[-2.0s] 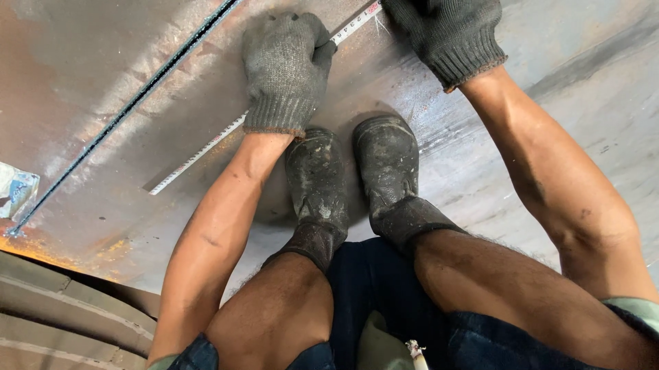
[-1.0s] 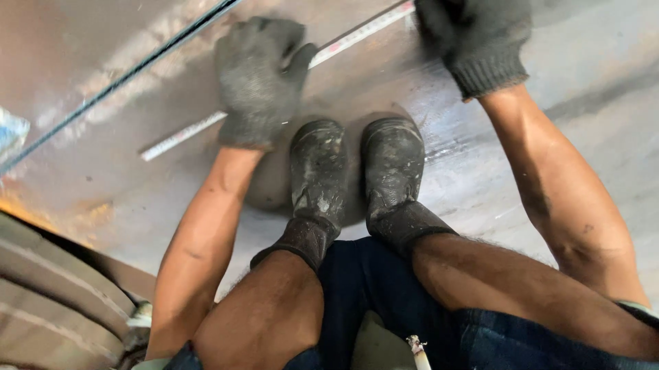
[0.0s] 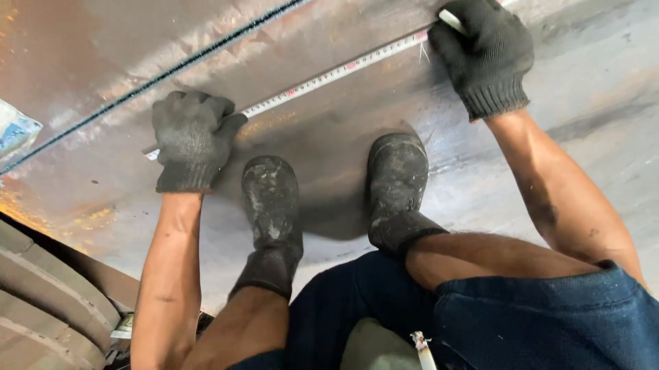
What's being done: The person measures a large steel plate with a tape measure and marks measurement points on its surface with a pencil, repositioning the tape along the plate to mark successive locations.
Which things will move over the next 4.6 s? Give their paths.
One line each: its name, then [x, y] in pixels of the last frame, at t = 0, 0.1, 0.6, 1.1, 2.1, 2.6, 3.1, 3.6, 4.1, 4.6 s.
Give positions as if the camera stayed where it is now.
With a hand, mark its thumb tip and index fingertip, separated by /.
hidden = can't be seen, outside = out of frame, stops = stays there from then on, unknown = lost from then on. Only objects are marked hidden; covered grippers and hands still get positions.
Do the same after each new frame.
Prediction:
white tape measure: [324, 79] [325, 79] [313, 87] [298, 94] [265, 103] [269, 100] [267, 101] [267, 101] [268, 101] [259, 109]
white chalk pencil: [451, 20] [451, 21] [477, 18] [438, 131] [301, 104] [303, 98] [306, 121] [304, 99] [307, 105] [329, 96]
left hand: [241, 119]/[228, 111] [242, 120]/[230, 113] [239, 124]/[231, 122] [238, 125]/[229, 120] [235, 118]/[225, 112] [237, 117]/[226, 110] [236, 116]/[227, 112] [236, 116]/[226, 110] [237, 115]/[226, 110] [226, 129]/[218, 124]
right hand: [441, 32]/[448, 15] [442, 38]/[450, 21] [463, 39]/[479, 40] [435, 148]/[434, 131] [297, 113]/[312, 113] [299, 109]/[315, 108] [301, 118]/[320, 123] [304, 109]/[319, 107] [306, 112]/[326, 118] [330, 110]/[335, 103]

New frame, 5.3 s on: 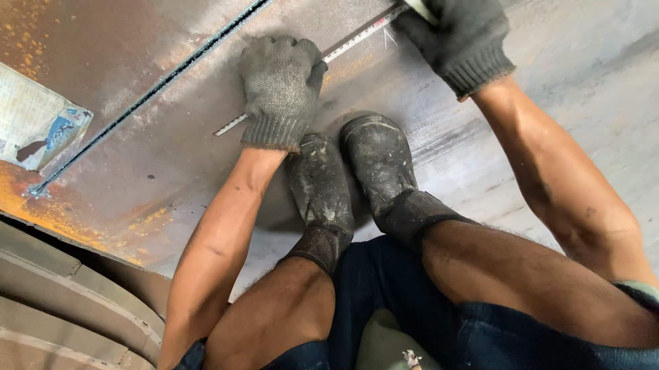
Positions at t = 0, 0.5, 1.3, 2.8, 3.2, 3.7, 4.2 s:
white tape measure: [352, 41] [353, 42] [315, 68] [307, 73] [282, 88] [284, 90] [274, 94]
white chalk pencil: [419, 9] [410, 12] [412, 13] hidden [355, 121] [289, 142] [297, 118]
left hand: [323, 66]/[308, 58] [322, 67]/[309, 59] [235, 127]/[227, 124] [233, 122]/[228, 121] [235, 125]/[225, 121] [229, 124]/[221, 120] [230, 122]/[221, 120]
right hand: [401, 24]/[417, 8] [398, 22]/[404, 5] [402, 23]/[405, 8] [454, 26]/[470, 39] [348, 133]/[344, 118] [287, 161]/[282, 139] [294, 129]/[303, 121]

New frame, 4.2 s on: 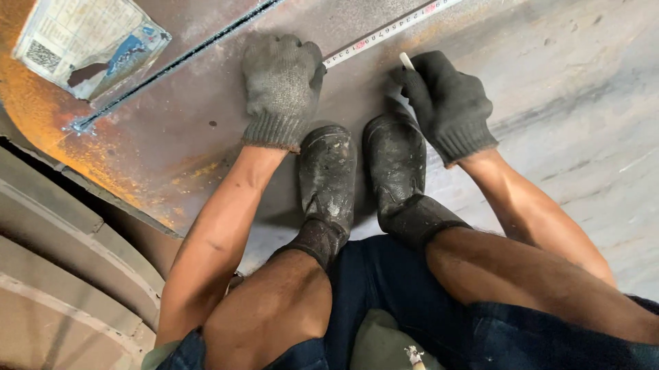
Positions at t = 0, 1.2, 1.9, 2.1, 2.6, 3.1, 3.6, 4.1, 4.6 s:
white tape measure: [376, 37] [365, 43] [364, 42] [363, 43] [362, 44] [361, 45] [301, 66] [319, 74] [294, 84]
white chalk pencil: [407, 63] [377, 51] [378, 74] [378, 51] [376, 48] [436, 50] [443, 31] [449, 13] [428, 17]
left hand: [318, 66]/[309, 62] [317, 65]/[307, 62] [314, 70]/[305, 60] [315, 67]/[306, 62] [317, 65]/[307, 62] [317, 71]/[306, 65] [196, 141]/[182, 125] [246, 115]/[240, 110] [205, 141]/[187, 127]
right hand: [405, 73]/[409, 69] [376, 62]/[387, 44] [375, 87]/[384, 81] [377, 65]/[394, 59] [375, 59]/[389, 50] [437, 69]/[446, 59] [504, 21]/[517, 8] [450, 23]/[450, 17] [426, 31]/[433, 24]

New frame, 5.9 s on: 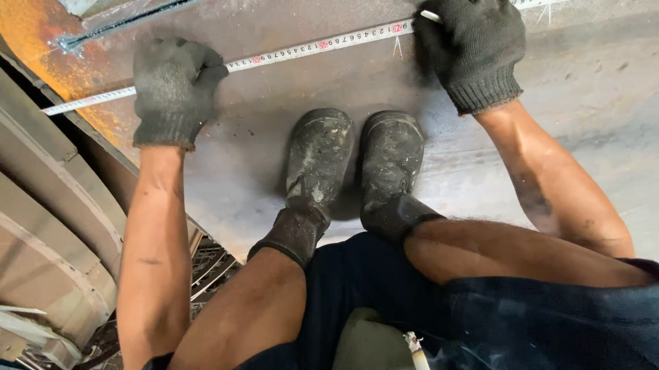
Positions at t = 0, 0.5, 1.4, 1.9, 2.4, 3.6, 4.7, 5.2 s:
white tape measure: [304, 50] [326, 50] [300, 53] [292, 56] [258, 56] [234, 61] stops
white chalk pencil: [430, 15] [422, 29] [428, 26] [430, 23] hidden [268, 69] stops
left hand: [218, 71]/[213, 71] [222, 74]/[215, 72] [220, 76]/[215, 69] [221, 76]/[216, 68] [217, 72]/[209, 64] [215, 69]/[206, 59] stops
right hand: [427, 27]/[430, 15] [424, 33]/[429, 23] [428, 37]/[434, 23] [430, 43]/[435, 30] unknown

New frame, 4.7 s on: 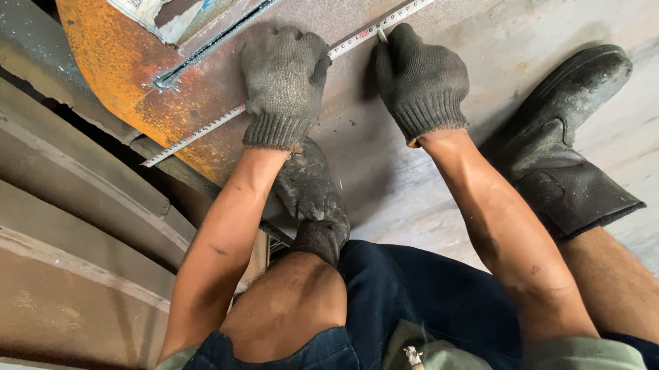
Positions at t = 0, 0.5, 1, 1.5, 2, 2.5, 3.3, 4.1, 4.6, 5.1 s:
white tape measure: [343, 47] [344, 45] [345, 45] [347, 46] [353, 41] [352, 42] [353, 40] [298, 73] [285, 79] [290, 80]
white chalk pencil: [382, 36] [387, 36] [384, 35] [436, 21] [411, 14] [410, 14] hidden hidden [413, 9] [413, 9]
left hand: [325, 59]/[314, 55] [326, 59]/[316, 52] [326, 59]/[315, 51] [328, 57]/[318, 46] [337, 50]/[327, 42] [336, 50]/[326, 41] [336, 50]/[330, 42] [253, 98]/[236, 88] [232, 117]/[216, 109] [230, 117]/[219, 115]
right hand: [380, 52]/[394, 48] [386, 48]/[405, 49] [383, 45]/[398, 40] [440, 47]/[452, 33] [402, 31]/[413, 24] [400, 28]/[411, 23] [397, 21]/[404, 18] [399, 26]/[413, 21] [401, 25]/[407, 3] [403, 27]/[411, 5]

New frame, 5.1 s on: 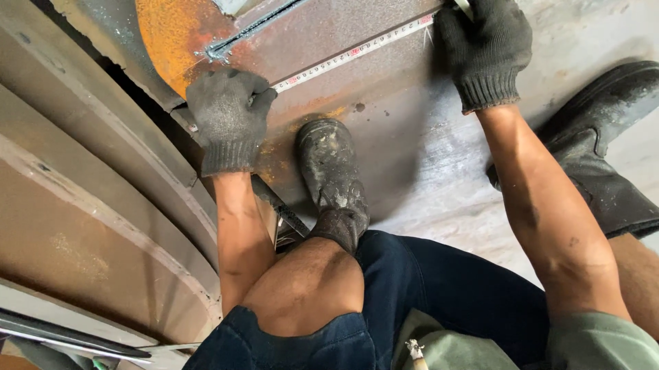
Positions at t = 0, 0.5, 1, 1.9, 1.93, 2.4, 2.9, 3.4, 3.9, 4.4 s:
white tape measure: [335, 62] [328, 64] [363, 50] [350, 50] [347, 50] [342, 53] [346, 53] [342, 54] stops
white chalk pencil: [462, 4] [463, 5] outside [461, 5] [454, 9] [305, 91] [319, 97] [309, 87] [307, 82] [309, 116]
right hand: [450, 21]/[462, 0] [448, 17]/outside [450, 11]/outside [439, 28]/[446, 1] [430, 36]/[438, 11] [303, 102]/[310, 89] [316, 107]/[324, 98] [307, 96]/[319, 94] [305, 92]/[318, 89] [306, 102]/[319, 99]

